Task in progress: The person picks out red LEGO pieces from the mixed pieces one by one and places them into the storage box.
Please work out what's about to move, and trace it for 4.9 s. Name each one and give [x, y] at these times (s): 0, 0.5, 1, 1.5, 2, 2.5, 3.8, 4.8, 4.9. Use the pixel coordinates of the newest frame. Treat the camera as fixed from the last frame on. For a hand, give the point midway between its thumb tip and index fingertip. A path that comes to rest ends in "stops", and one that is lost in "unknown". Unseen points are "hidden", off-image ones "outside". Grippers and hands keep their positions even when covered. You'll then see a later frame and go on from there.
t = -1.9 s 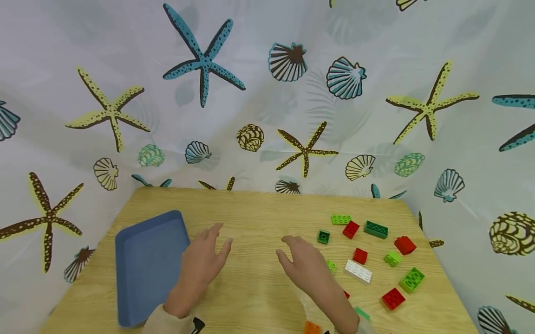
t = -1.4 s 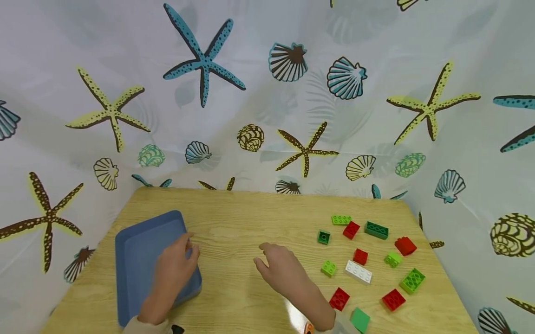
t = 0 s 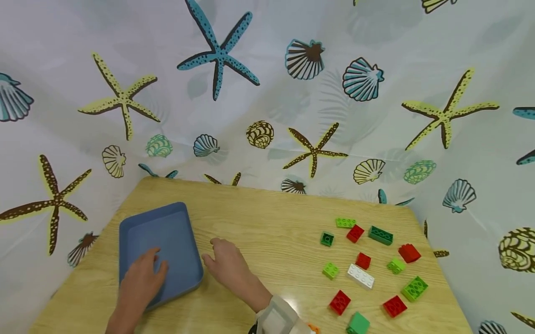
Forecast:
blue plastic tray: [159, 257] [159, 257] [159, 257] [158, 256] [159, 256] [161, 257] [184, 246] [220, 241] [223, 241]
left hand: [172, 250] [157, 251] [134, 260] [130, 271] [129, 274] [129, 273] [150, 257] [187, 247] [191, 247]
right hand: [213, 244] [207, 246] [202, 253] [204, 258] [206, 259] [207, 259] [228, 255] [262, 254] [265, 254]

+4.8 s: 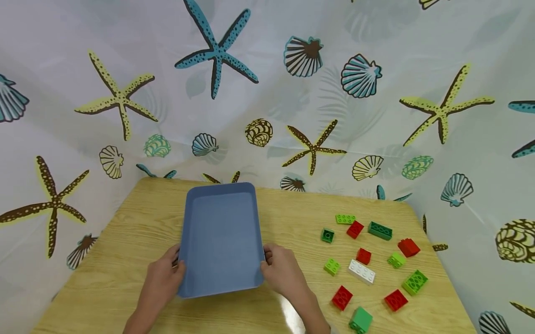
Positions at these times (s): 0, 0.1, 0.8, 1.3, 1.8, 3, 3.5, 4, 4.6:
blue plastic tray: [221, 239] [224, 239] [247, 246] [260, 252] [269, 257] [275, 262] stops
left hand: [189, 246] [192, 246] [215, 253] [228, 257] [237, 260] [244, 263] stops
right hand: [263, 252] [266, 252] [286, 260] [297, 270] [305, 275] [309, 280] [309, 282] [319, 274] [332, 277]

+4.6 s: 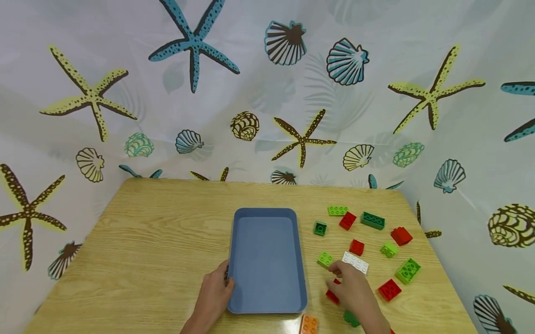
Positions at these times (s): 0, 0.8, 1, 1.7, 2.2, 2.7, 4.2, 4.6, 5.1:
red rectangular LEGO brick: [334, 293] [335, 290] [334, 290] [331, 274] [309, 262] [287, 266] [278, 277] stops
right hand: [325, 272] [325, 282] [324, 283] [324, 267] [305, 254] [283, 260] [276, 270] [276, 268] [290, 248]

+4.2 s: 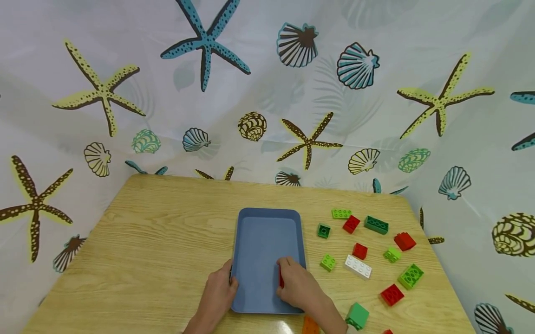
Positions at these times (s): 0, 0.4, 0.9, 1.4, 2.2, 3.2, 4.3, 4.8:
right hand: [280, 271] [280, 269] [294, 249] [324, 242] [351, 239] [355, 239] [353, 242] [352, 245]

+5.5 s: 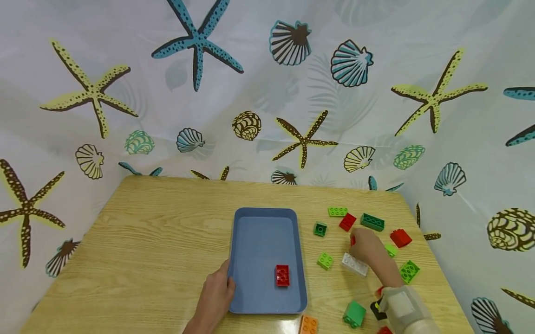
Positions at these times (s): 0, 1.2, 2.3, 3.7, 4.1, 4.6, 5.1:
red square LEGO brick: [354, 241] [323, 229] [287, 243] [279, 251] stops
right hand: [349, 243] [319, 229] [287, 239] [279, 247] [279, 248] [278, 248] [281, 236]

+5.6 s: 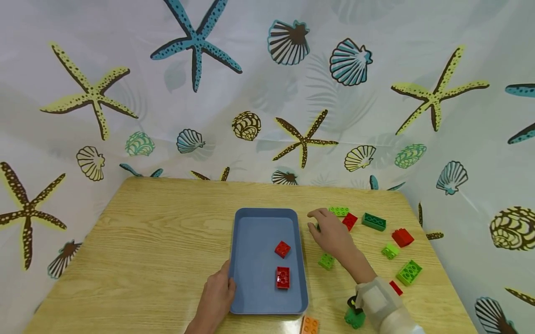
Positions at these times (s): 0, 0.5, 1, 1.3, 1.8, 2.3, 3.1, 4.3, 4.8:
red LEGO brick: [349, 221] [349, 221] [349, 221] [345, 221] [344, 221] [345, 219] [347, 214] [286, 227] [269, 239]
right hand: [307, 218] [333, 212] [344, 217] [345, 218] [343, 219] [348, 220] [346, 218] [286, 224] [269, 236]

